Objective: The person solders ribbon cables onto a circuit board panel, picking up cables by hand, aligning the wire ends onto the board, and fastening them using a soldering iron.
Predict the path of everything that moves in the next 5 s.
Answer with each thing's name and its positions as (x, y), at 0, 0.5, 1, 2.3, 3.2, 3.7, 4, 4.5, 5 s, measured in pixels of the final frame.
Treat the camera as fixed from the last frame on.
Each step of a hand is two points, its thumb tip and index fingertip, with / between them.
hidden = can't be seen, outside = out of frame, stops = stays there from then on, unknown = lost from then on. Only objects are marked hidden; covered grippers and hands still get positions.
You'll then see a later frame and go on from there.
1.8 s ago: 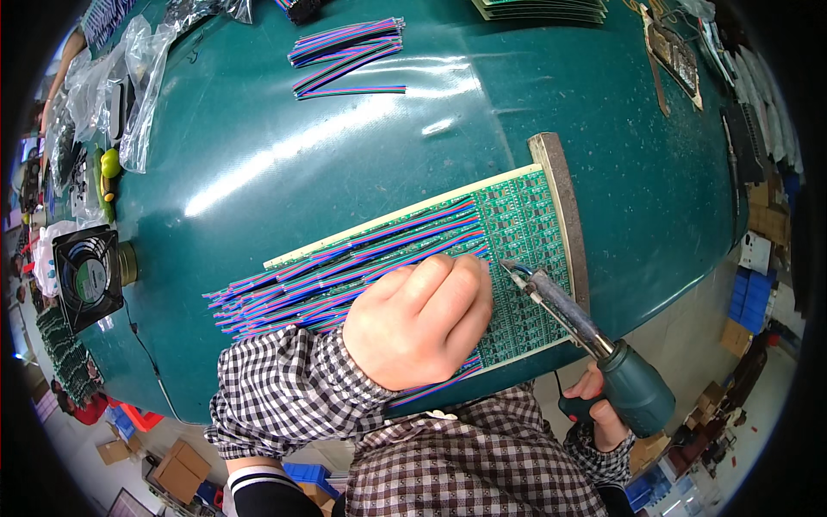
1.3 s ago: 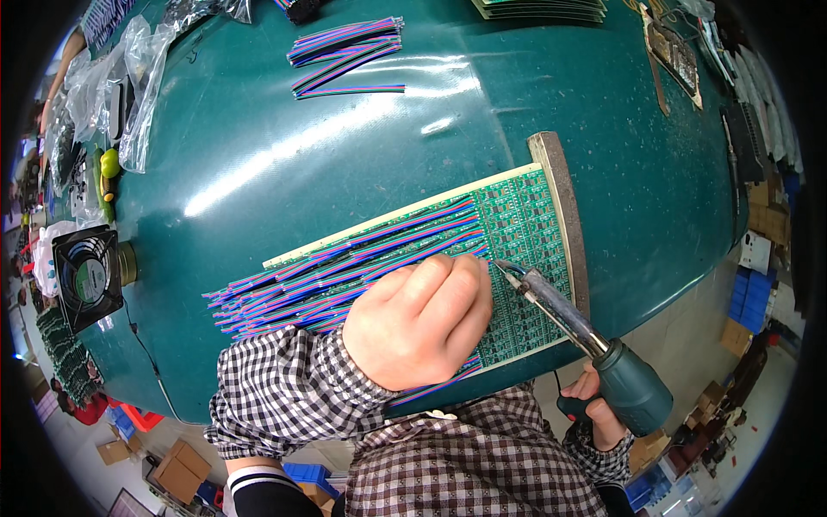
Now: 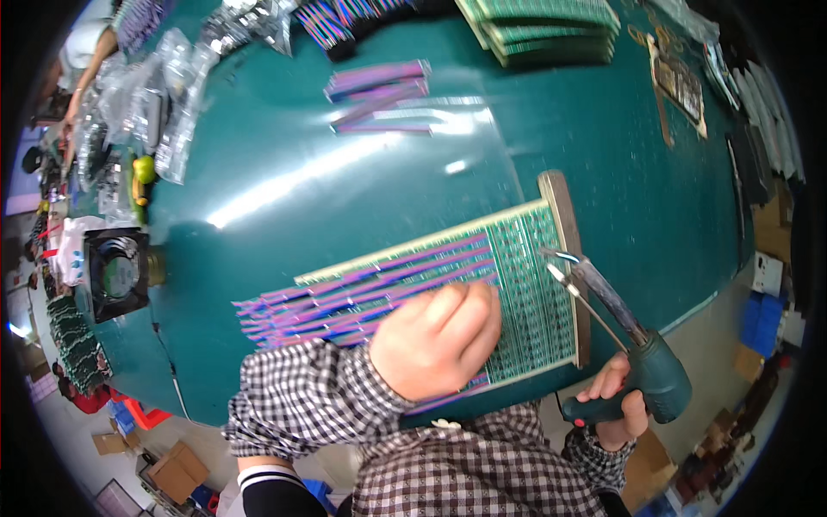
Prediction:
green soldering gun: (647, 361) (664, 335) (663, 349) (641, 381) (608, 390) (614, 389) stops
left hand: (469, 332)/(489, 295) (393, 161)/(400, 138) (377, 142)/(386, 128) (471, 335)/(493, 297) stops
right hand: (630, 400)/(614, 351) (657, 366)/(630, 332) (656, 378)/(631, 342) (625, 422)/(613, 374) (565, 425)/(579, 390) (576, 426)/(595, 378) (572, 429)/(601, 376) (564, 428)/(601, 379) (573, 429)/(604, 378)

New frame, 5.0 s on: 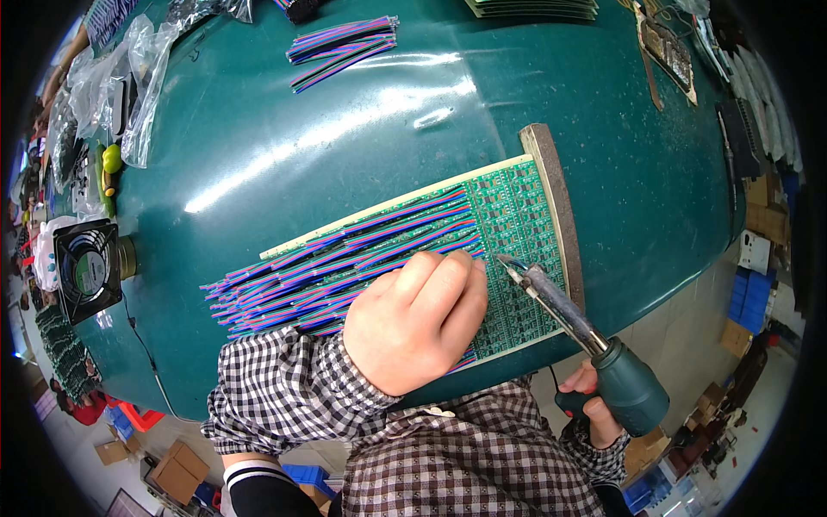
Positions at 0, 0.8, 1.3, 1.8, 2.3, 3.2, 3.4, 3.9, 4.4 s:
green soldering gun: (615, 364) (612, 367) (610, 368) (616, 368) (614, 370) (609, 370) (609, 370) (616, 370) (637, 355)
right hand: (571, 405)/(601, 349) (567, 409)/(604, 350) (567, 407)/(584, 357) (574, 408)/(585, 361) (577, 410)/(590, 363) (558, 411)/(600, 355) (560, 411)/(588, 363) (579, 409)/(586, 355) (611, 400)/(598, 348)

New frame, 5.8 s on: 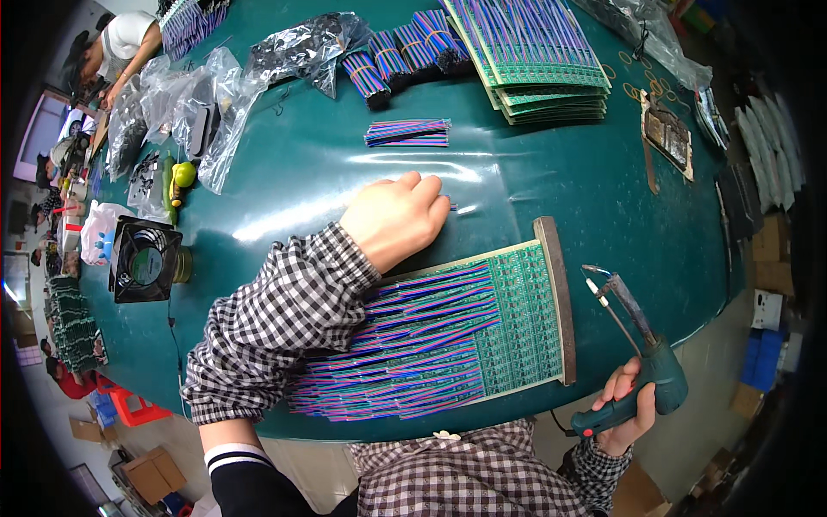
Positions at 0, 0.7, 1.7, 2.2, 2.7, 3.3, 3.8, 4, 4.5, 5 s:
green soldering gun: (654, 361) (648, 385) (600, 415) (597, 416) (603, 415) (602, 418) (601, 419) (600, 418) (602, 415) (745, 244)
left hand: (426, 217)/(427, 207) (469, 360)/(490, 325) (472, 362)/(491, 328) (473, 360)/(492, 327) (473, 359)/(492, 327) (473, 360)/(492, 328) (473, 359)/(490, 331) (473, 360)/(489, 332) (473, 357)/(493, 328) (461, 361)/(490, 335)
right hand: (652, 385)/(626, 361) (643, 412)/(618, 381) (557, 447)/(589, 405) (544, 452)/(586, 404) (574, 448)/(577, 410) (560, 451)/(588, 409) (555, 453)/(594, 408) (560, 452)/(591, 408) (562, 448)/(580, 408) (730, 247)/(725, 234)

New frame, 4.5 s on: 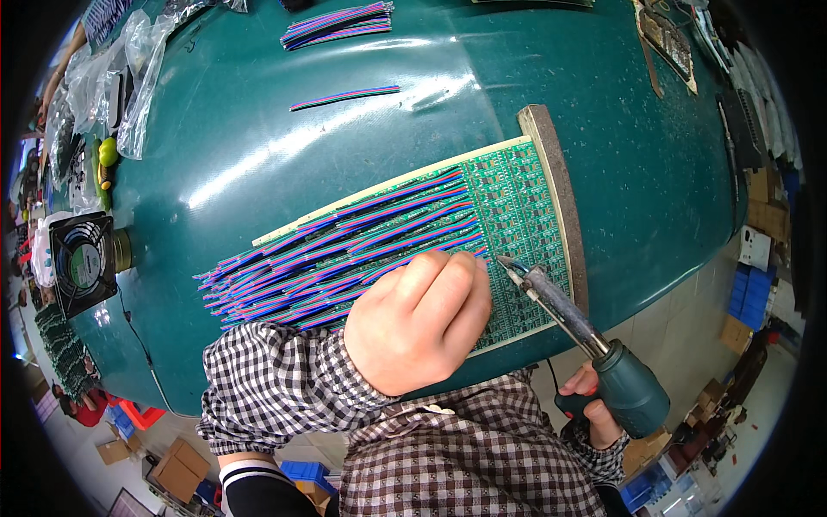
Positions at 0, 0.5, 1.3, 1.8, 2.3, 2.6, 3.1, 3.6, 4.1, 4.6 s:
green soldering gun: (616, 366) (761, 180) (625, 365) (614, 366) stops
right hand: (573, 408)/(589, 354) (746, 179)/(738, 164) (592, 411)/(598, 354) (576, 405)/(577, 374) (575, 408)/(576, 374) (574, 412)/(577, 377) (583, 409)/(581, 379) (580, 409)/(590, 366) (571, 414)/(574, 379) (570, 413)/(574, 380)

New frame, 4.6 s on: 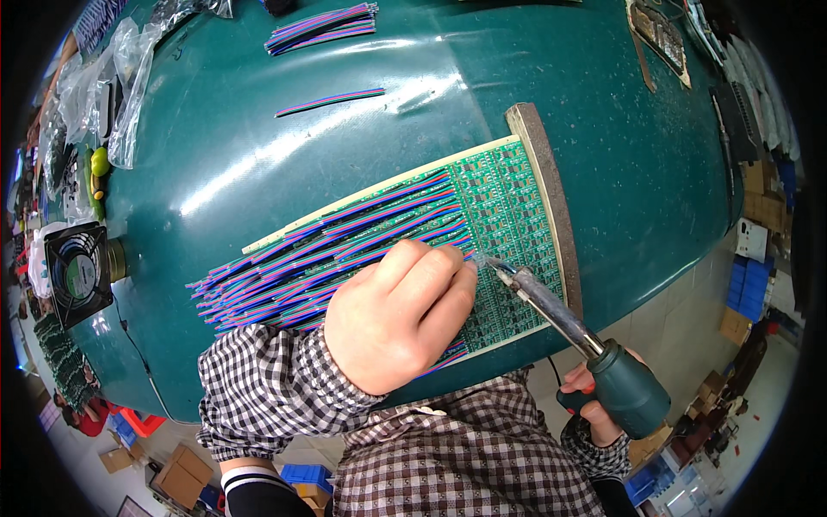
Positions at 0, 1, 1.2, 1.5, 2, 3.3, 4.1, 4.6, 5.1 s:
green soldering gun: (612, 366) (611, 366) (611, 367) (611, 367) (611, 367) (609, 370) (617, 367) (675, 245) (674, 232)
left hand: (441, 305)/(467, 268) (441, 298)/(469, 266) (441, 297)/(469, 268) (441, 299)/(468, 268) (442, 310)/(469, 269) (436, 314)/(465, 267) (441, 310)/(467, 266) (443, 313)/(468, 268) (342, 109)/(342, 92)
right hand: (566, 412)/(570, 378) (573, 410)/(571, 377) (572, 411)/(570, 378) (571, 411)/(570, 382) (572, 410)/(570, 380) (572, 416)/(570, 384) (567, 414)/(579, 365) (685, 264)/(648, 243) (684, 253)/(649, 233)

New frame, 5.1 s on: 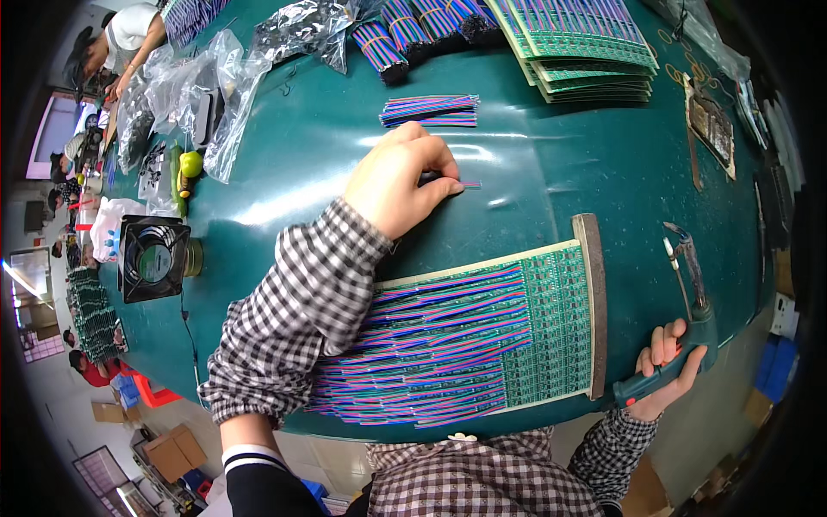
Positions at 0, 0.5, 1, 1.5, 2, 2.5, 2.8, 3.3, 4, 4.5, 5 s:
green soldering gun: (698, 326) (705, 323) (688, 394) (644, 444) (618, 444) (615, 444) (611, 444) (618, 443) (615, 441) (621, 442) (620, 446)
multicolored ribbon cable: (433, 184) (417, 277) hidden hidden hidden hidden hidden hidden hidden hidden hidden
left hand: (445, 188)/(447, 174) (420, 271)/(440, 257) (503, 377)/(527, 348) (501, 374)/(526, 346) (506, 375)/(524, 350) (503, 373)/(527, 349) (502, 368)/(527, 350) (504, 374)/(522, 350) stops
right hand: (704, 345)/(677, 325) (712, 341)/(684, 322) (685, 424)/(667, 381) (609, 478)/(619, 428) (575, 474)/(588, 449) (562, 476)/(592, 440) (563, 475)/(590, 439) (573, 475)/(582, 450) (569, 472)/(583, 449) (574, 474)/(584, 450) (577, 476)/(586, 450)

